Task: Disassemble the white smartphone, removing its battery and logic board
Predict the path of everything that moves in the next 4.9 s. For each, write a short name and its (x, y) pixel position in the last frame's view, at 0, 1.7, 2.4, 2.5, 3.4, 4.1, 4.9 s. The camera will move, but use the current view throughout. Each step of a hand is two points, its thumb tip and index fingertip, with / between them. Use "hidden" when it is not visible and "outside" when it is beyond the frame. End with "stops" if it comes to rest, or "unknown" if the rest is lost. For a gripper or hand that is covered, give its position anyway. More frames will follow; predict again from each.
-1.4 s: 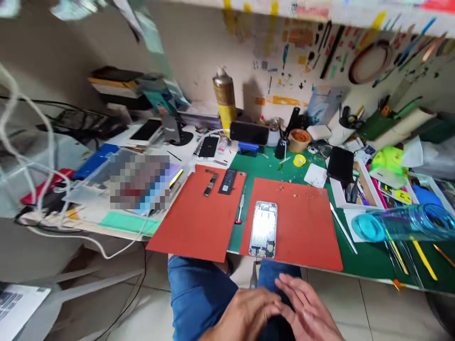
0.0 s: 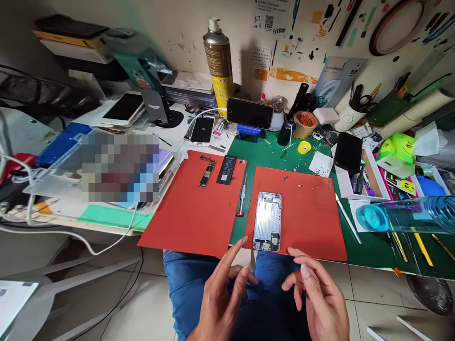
open silver phone housing: (267, 222) (270, 251) (268, 253) (269, 254) (288, 225) (287, 222) (286, 221)
silver screwdriver with red cap: (242, 196) (242, 196) (242, 196) (242, 196) (242, 196) (246, 194) (363, 254)
left hand: (246, 271)/(242, 241) (257, 230)/(264, 226) (256, 235)/(263, 231) (257, 236)/(263, 231) (271, 246)/(273, 213) (242, 206)/(237, 218) (272, 234)/(276, 210)

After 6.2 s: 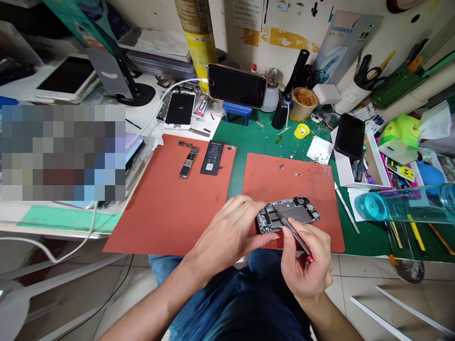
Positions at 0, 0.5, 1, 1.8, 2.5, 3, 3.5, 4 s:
silver screwdriver with red cap: (294, 235) (294, 236) (288, 231) (289, 225) (293, 225) (287, 226) stops
right hand: (285, 231)/(300, 230) (285, 231)/(299, 230) (283, 230)/(287, 236) (286, 236)/(283, 236) (285, 232)/(285, 234) (284, 232)/(284, 238) (285, 231)/(286, 238) (286, 230)/(291, 233)

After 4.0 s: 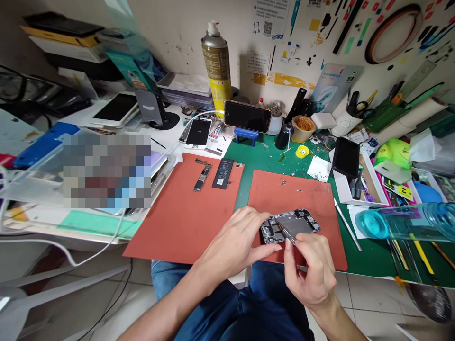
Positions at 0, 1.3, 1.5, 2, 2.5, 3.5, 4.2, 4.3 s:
silver screwdriver with red cap: (290, 237) (301, 244) (305, 245) (309, 250) (311, 248) (302, 249) (289, 249) (289, 249)
left hand: (280, 249)/(273, 221) (280, 252)/(276, 221) (281, 259)/(276, 222) (251, 233)/(260, 234) (207, 202)/(213, 199) (271, 264)/(268, 224) (276, 247)/(267, 231) (276, 248)/(267, 231)
right hand: (288, 243)/(292, 243) (296, 245)/(306, 244) (301, 247)/(314, 243) (306, 250)/(321, 245) (305, 246)/(323, 243) (295, 252)/(313, 249) (284, 247)/(292, 249) (284, 247)/(292, 249)

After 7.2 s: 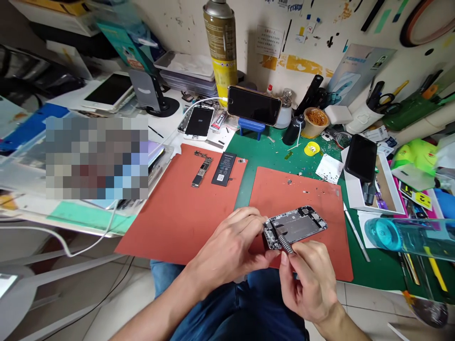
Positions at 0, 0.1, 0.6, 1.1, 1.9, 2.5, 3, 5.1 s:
silver screwdriver with red cap: (287, 246) (286, 246) (288, 246) (289, 244) (293, 246) (300, 250) (313, 248) (345, 269)
left hand: (275, 248)/(266, 243) (276, 249)/(267, 242) (277, 249)/(266, 242) (277, 249)/(268, 242) (276, 248)/(267, 239) (278, 254)/(269, 239) (277, 258)/(274, 232) outside
right hand: (286, 255)/(285, 259) (286, 253)/(286, 258) (287, 252)/(288, 258) (287, 249)/(290, 255) (289, 247)/(296, 259) (293, 247)/(301, 254) (308, 247)/(326, 248) (363, 272)/(370, 260)

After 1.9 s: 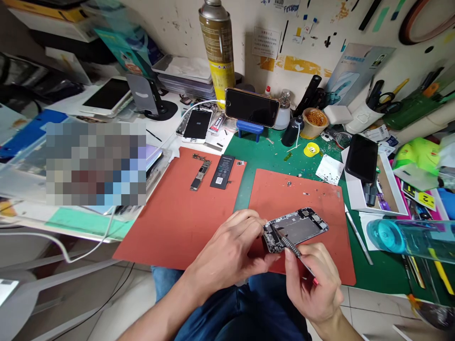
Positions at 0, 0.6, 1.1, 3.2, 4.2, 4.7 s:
open silver phone housing: (294, 230) (294, 232) (292, 233) (292, 234) (298, 249) (281, 259)
silver screwdriver with red cap: (294, 250) (300, 254) (314, 252) (347, 274) (356, 287) (334, 301)
left hand: (276, 252)/(267, 244) (278, 259)/(269, 243) (277, 262)/(274, 236) outside (261, 278)/(268, 269) (259, 255)/(251, 222)
right hand: (290, 251)/(296, 264) (293, 252)/(301, 259) (309, 251)/(327, 253) (367, 277)/(374, 265) (329, 248)/(323, 249) (306, 282)/(302, 291)

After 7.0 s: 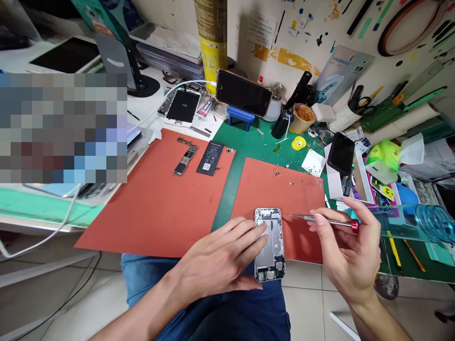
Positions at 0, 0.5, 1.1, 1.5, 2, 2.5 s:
silver screwdriver with red cap: (323, 221) (302, 214) (296, 213) stops
left hand: (266, 290)/(275, 241) (264, 289)/(270, 240) stops
right hand: (316, 222)/(340, 199) (297, 216)/(303, 199) (287, 215)/(287, 209) (287, 213)/(286, 213) (288, 213)/(288, 208) (288, 214)/(291, 205)

